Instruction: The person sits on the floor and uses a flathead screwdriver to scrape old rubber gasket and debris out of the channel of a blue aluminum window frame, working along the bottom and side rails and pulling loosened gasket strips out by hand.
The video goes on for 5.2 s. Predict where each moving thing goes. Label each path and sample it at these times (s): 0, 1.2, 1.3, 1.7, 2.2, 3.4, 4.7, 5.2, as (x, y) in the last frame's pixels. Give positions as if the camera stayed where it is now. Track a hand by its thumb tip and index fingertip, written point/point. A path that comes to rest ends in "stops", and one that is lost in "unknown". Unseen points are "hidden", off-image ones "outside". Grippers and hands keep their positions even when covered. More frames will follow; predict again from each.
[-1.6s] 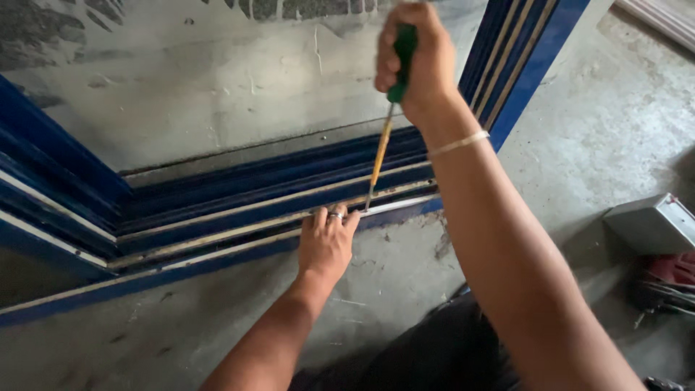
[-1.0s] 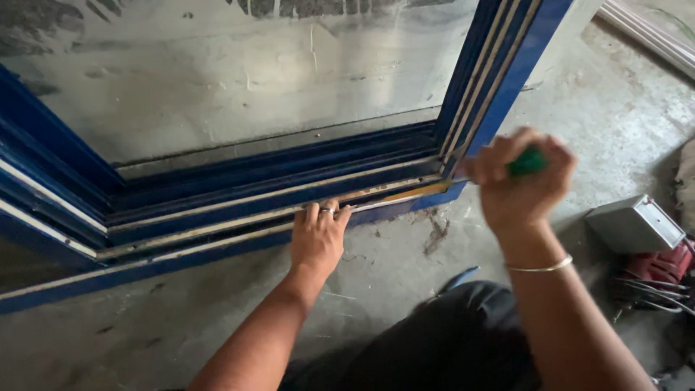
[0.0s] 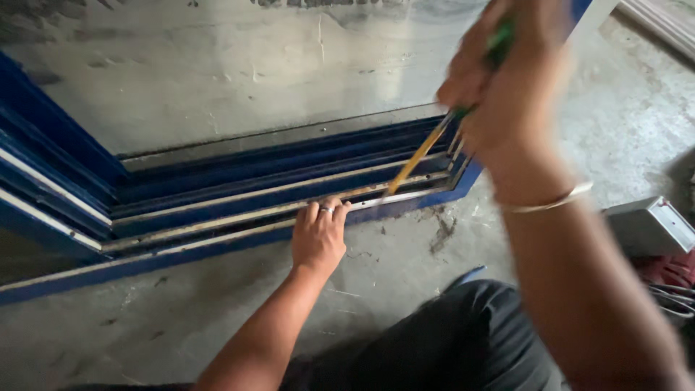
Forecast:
green-handled flathead screwdriver: (445, 123) (485, 153) (455, 176) (480, 163) (426, 199) (415, 167) (362, 110) (364, 109)
left hand: (337, 221)/(346, 204) (341, 217)/(339, 205) (341, 218)/(339, 205) (341, 218)/(339, 206) (353, 209)/(346, 207) (352, 220)/(350, 215) (358, 215)/(358, 211) (357, 215)/(358, 211)
right hand: (533, 4)/(496, 66) (473, 175)/(464, 175) (444, 191)/(441, 193) (467, 166)/(460, 176) (426, 209)/(434, 208) (410, 168)/(405, 179) (355, 137)/(356, 116) (362, 135)/(361, 121)

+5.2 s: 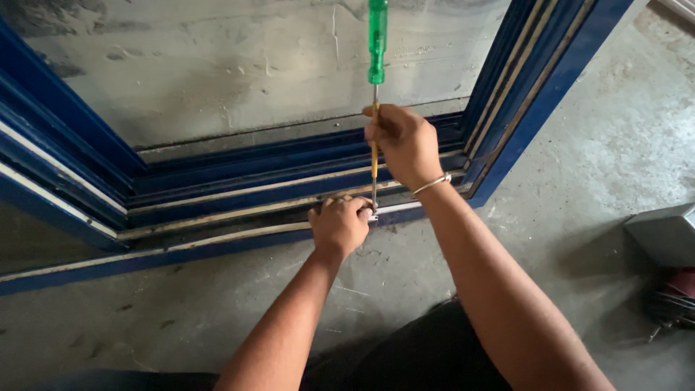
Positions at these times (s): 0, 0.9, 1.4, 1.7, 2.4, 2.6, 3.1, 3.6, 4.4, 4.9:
green-handled flathead screwdriver: (376, 103) (436, 90) (434, 125) (251, 132) (218, 133) (207, 141) (203, 142) (202, 135) (149, 132) (179, 122)
blue aluminum window frame: (223, 249) (223, 249) (198, 251) (191, 249) (245, 234) stops
thin silver beading strip: (236, 236) (238, 235) (209, 237) (212, 234) (263, 221) stops
left hand: (367, 212)/(368, 208) (381, 184)/(374, 184) (160, 254)/(155, 245) (147, 244)/(153, 242) (221, 237)/(217, 220) stops
right hand: (373, 130)/(372, 116) (423, 118)/(425, 95) (425, 86)/(429, 58) (244, 72)/(252, 98) (201, 79)/(221, 115) (190, 83)/(217, 122) (187, 81)/(209, 120) (177, 57)/(206, 106) outside/(115, 36) outside/(148, 42)

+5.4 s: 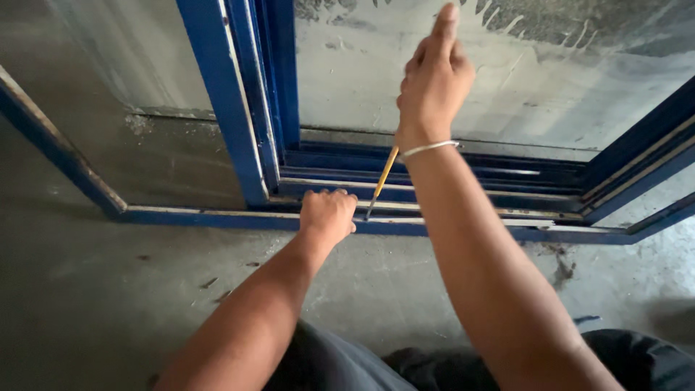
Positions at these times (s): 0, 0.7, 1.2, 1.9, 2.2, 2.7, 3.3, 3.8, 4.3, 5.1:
green-handled flathead screwdriver: (403, 125) (405, 123) (423, 124) (395, 136) (409, 138) (395, 135) (402, 122) (423, 131) (415, 132) (401, 131)
left hand: (353, 227)/(348, 210) (354, 227)/(348, 209) (365, 226)/(357, 208) (365, 229)/(366, 213) (363, 227)/(366, 210) (363, 229)/(364, 214) (364, 228)/(365, 213) (364, 228)/(367, 212) (364, 229)/(366, 213) (366, 221)/(364, 213)
right hand: (436, 4)/(422, 55) (427, 15)/(429, 59) (458, 16)/(442, 53) (419, 35)/(410, 89) (448, 22)/(429, 70) (426, 25)/(414, 78) (412, 20)/(405, 46) (467, 21)/(438, 61) (439, 47)/(451, 53) (455, 53)/(406, 64)

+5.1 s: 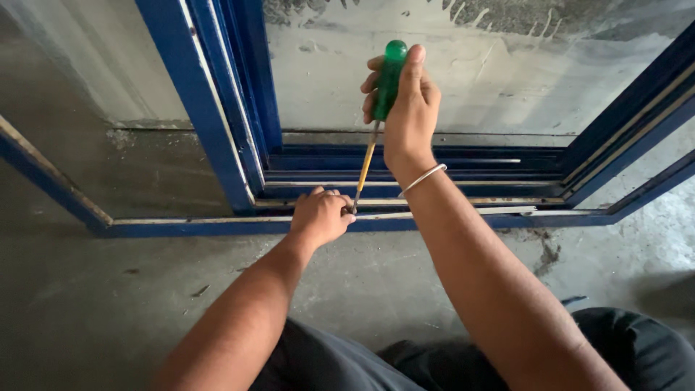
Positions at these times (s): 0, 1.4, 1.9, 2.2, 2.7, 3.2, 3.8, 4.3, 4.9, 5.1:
green-handled flathead screwdriver: (376, 128) (546, 246) (494, 245) (479, 248) (470, 256) (466, 263) (484, 256) (499, 247) (368, 151) (340, 146)
blue aluminum window frame: (354, 225) (354, 225) (354, 225) (354, 225) (354, 225) (372, 224) (428, 224) (499, 229) (457, 221) (457, 221)
thin silver beading strip: (365, 216) (372, 216) (377, 218) (376, 218) (371, 216) (376, 214) (423, 212) (483, 212) (457, 213) (457, 213)
left hand: (353, 218)/(351, 211) (355, 214)/(350, 210) (359, 214)/(345, 211) (356, 217)/(349, 211) (332, 194)/(317, 193) (63, 156)/outside (32, 95)/(16, 68) (169, 116)/(138, 77) (301, 213)/(297, 202) (295, 214)/(306, 207)
right hand: (420, 50)/(376, 63) (642, 209)/(606, 196) (549, 196)/(540, 202) (524, 199)/(522, 203) (493, 201)/(494, 204) (483, 207)/(484, 204) (510, 205)/(516, 197) (537, 185)/(543, 188) (414, 67)/(396, 101) (381, 65)/(365, 96)

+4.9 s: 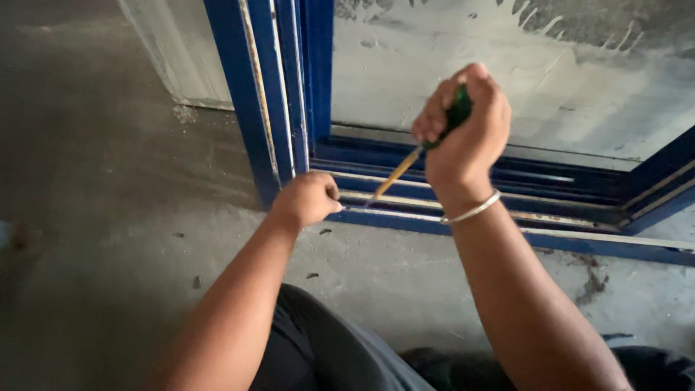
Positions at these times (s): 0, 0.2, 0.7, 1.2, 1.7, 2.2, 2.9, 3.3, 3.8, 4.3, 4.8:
green-handled flathead screwdriver: (421, 149) (394, 141) (397, 136) (382, 112) (365, 111) (377, 109) (376, 114) (364, 112) (368, 112) (372, 112) (367, 116)
left hand: (341, 205)/(338, 194) (333, 205)/(345, 200) (333, 204)/(344, 203) (332, 206)/(342, 203) (333, 208)/(344, 203) stops
right hand: (481, 69)/(457, 102) (447, 64)/(425, 94) (451, 56)/(429, 87) (412, 11)/(395, 39) (368, 21)/(363, 34) (400, 19)/(389, 41) (421, 24)/(392, 38) (395, 32)/(367, 39) (414, 31)/(375, 47) (411, 33)/(377, 54) (407, 38)/(365, 54)

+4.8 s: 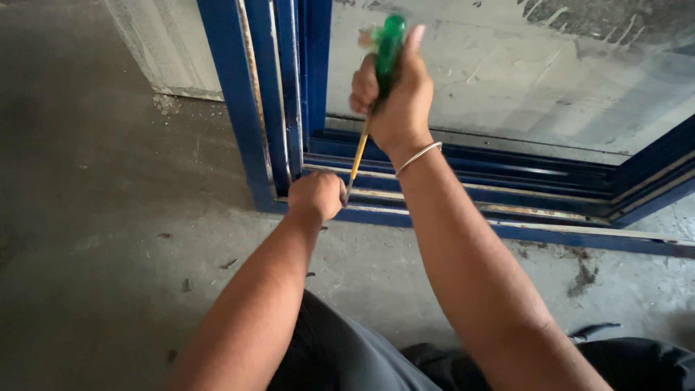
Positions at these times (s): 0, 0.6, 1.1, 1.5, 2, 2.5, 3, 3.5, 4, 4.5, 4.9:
green-handled flathead screwdriver: (371, 111) (384, 109) (373, 106) (379, 108) (374, 107) (387, 114) (371, 109) (380, 110) (376, 107) (382, 106) (451, 102)
right hand: (417, 28)/(370, 44) (434, 29)/(393, 57) (412, 27)/(375, 50) (430, 39)/(384, 66) (388, 55)/(373, 60) (381, 87)/(396, 82) (373, 87)/(385, 68) (384, 88)/(390, 73) (368, 83)/(385, 65) (381, 83)/(390, 58) (475, 86)/(484, 51)

